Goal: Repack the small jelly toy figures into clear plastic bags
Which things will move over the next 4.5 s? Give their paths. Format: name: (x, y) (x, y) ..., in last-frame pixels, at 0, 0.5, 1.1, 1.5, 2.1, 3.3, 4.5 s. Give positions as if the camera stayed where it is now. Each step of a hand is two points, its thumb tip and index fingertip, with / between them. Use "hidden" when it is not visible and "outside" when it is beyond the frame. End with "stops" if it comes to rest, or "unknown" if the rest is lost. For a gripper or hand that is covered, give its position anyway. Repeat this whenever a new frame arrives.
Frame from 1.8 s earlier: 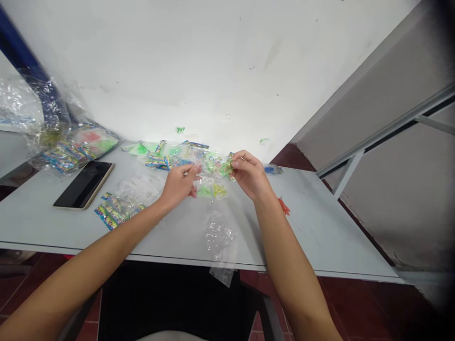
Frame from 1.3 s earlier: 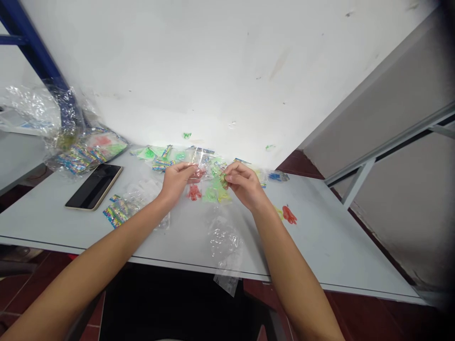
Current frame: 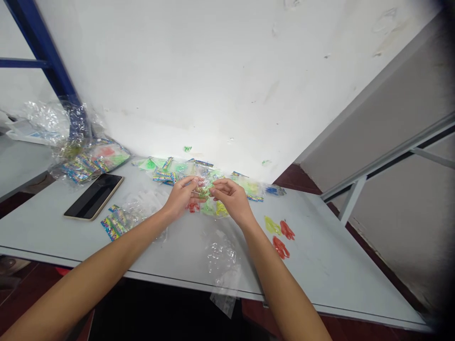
small clear plastic bag: (202, 185) (205, 188) (207, 192) (206, 192) (204, 189) (204, 196) (209, 189)
left hand: (203, 177)/(204, 181) (212, 189)/(206, 185) (207, 183)/(208, 187) (209, 189)/(208, 190) (200, 176)/(207, 184) (210, 184)/(205, 192) (210, 187)/(202, 189)
right hand: (210, 188)/(213, 185) (211, 188)/(215, 185) (215, 185)/(215, 184) (216, 184)/(215, 180) (217, 189)/(213, 189) (208, 189)/(211, 194) (215, 186)/(218, 190)

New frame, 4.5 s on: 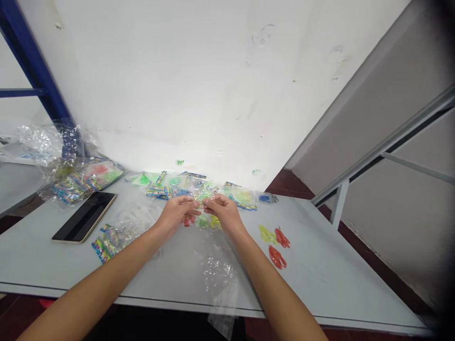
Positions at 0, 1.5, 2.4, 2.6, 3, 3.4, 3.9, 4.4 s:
green jelly toy figure: (202, 207) (183, 234) stops
yellow jelly toy figure: (267, 235) (267, 235) (266, 233) (265, 232) (267, 233) (236, 203) (194, 208) (188, 206)
small clear plastic bag: (201, 202) (183, 236) stops
small clear plastic bag: (218, 272) (217, 271) (199, 207) (193, 205) (194, 198) (191, 199) stops
small clear plastic bag: (223, 313) (223, 308) (222, 266) stops
left hand: (202, 199)/(196, 202) (209, 280)/(230, 258) (200, 199)/(205, 199) (196, 199)/(201, 195) (192, 194)/(196, 192) (192, 197)/(190, 189) (187, 188)/(193, 186) (191, 190)/(198, 187)
right hand: (207, 198)/(211, 202) (226, 303)/(215, 293) (267, 230)/(261, 229) (264, 230)/(262, 229) (263, 228)/(268, 229) (240, 197)/(243, 194) (199, 202)/(198, 197) (196, 203)/(194, 199)

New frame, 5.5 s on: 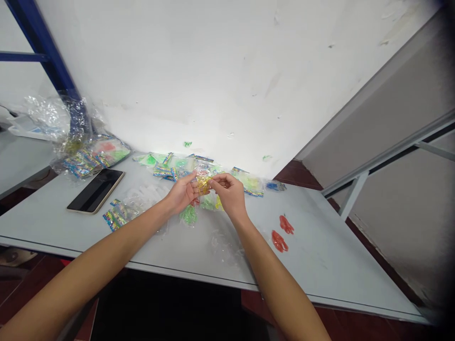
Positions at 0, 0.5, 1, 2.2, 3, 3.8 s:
small clear plastic bag: (203, 179) (203, 178) (205, 179) (205, 189) (198, 185) (203, 185)
left hand: (200, 172)/(207, 174) (208, 183)/(207, 181) (203, 177)/(204, 175) (206, 185)/(208, 184) (198, 177)/(201, 182) (200, 176)/(204, 180)
right hand: (210, 180)/(212, 181) (211, 180)/(215, 180) (215, 178)/(222, 174) (214, 179)/(213, 176) (202, 189)/(199, 189) (212, 177)/(214, 184)

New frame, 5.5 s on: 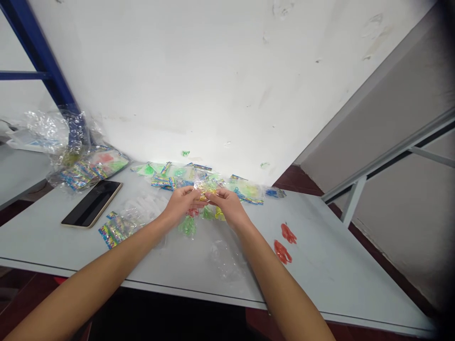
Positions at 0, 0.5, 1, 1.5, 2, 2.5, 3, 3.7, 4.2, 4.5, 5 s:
yellow jelly toy figure: (207, 194) (212, 187) (206, 227) stops
small clear plastic bag: (206, 190) (210, 186) (205, 225) (208, 234) stops
left hand: (206, 189)/(201, 195) (195, 184)/(197, 188) (197, 190)/(200, 193) (207, 201)/(210, 205) (211, 215)/(211, 214) (223, 262)/(207, 252) (228, 272)/(212, 257) (208, 210)/(207, 213) (219, 225)/(223, 213) (222, 234)/(224, 220) (220, 227)/(220, 212)
right hand: (206, 192)/(213, 201) (219, 186)/(220, 188) (211, 220)/(210, 224) (214, 207)/(218, 216) (263, 212)/(265, 218) (263, 238)/(263, 244) (223, 225)/(217, 220) (225, 215)/(224, 216) (234, 214)/(227, 216) (227, 208)/(224, 208) (227, 209)/(224, 208)

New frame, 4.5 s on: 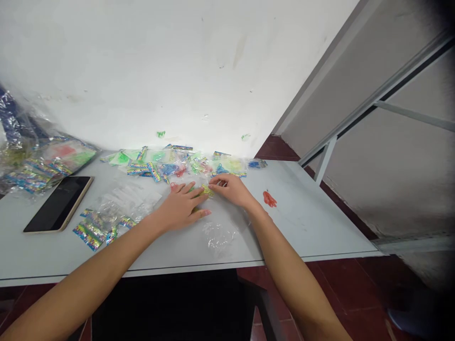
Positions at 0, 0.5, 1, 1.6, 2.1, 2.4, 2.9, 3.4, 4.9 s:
left hand: (208, 211)/(210, 198) (205, 205)/(205, 190) (201, 201)/(202, 190) (217, 244)/(200, 238) (189, 192)/(194, 189) (196, 198)/(207, 189) (206, 206)/(213, 193) (206, 210)/(212, 195) (212, 220)/(208, 206)
right hand: (211, 186)/(209, 186) (211, 186)/(209, 186) (215, 185)/(212, 187) (265, 202)/(269, 209) (217, 192)/(214, 195) (216, 192)/(213, 194) (215, 192)/(212, 193) (212, 193)/(213, 195) (207, 192)/(200, 187)

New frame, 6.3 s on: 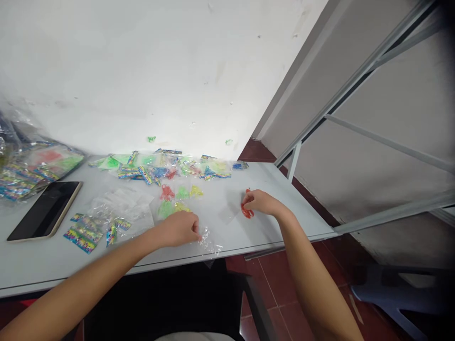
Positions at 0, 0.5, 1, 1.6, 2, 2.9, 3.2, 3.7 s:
red jelly toy figure: (247, 210) (246, 209) (232, 179) (203, 167) (198, 171) (181, 181) (183, 182) (184, 182)
small clear plastic bag: (208, 242) (172, 181) (170, 173) (175, 170) (170, 173) (171, 179) (175, 179) (178, 180)
left hand: (200, 238)/(193, 236) (184, 178)/(174, 174) (167, 165)/(166, 166) (174, 173)/(172, 170) (163, 168)/(165, 165) (171, 171)/(175, 171) (174, 173)/(178, 175) (174, 172)/(179, 174)
right hand: (247, 209)/(249, 215) (246, 207)/(246, 211) (237, 177)/(236, 178) (208, 165)/(204, 163) (204, 167)/(200, 165) (183, 176)/(182, 176) (186, 174)/(186, 174) (187, 174)/(188, 175)

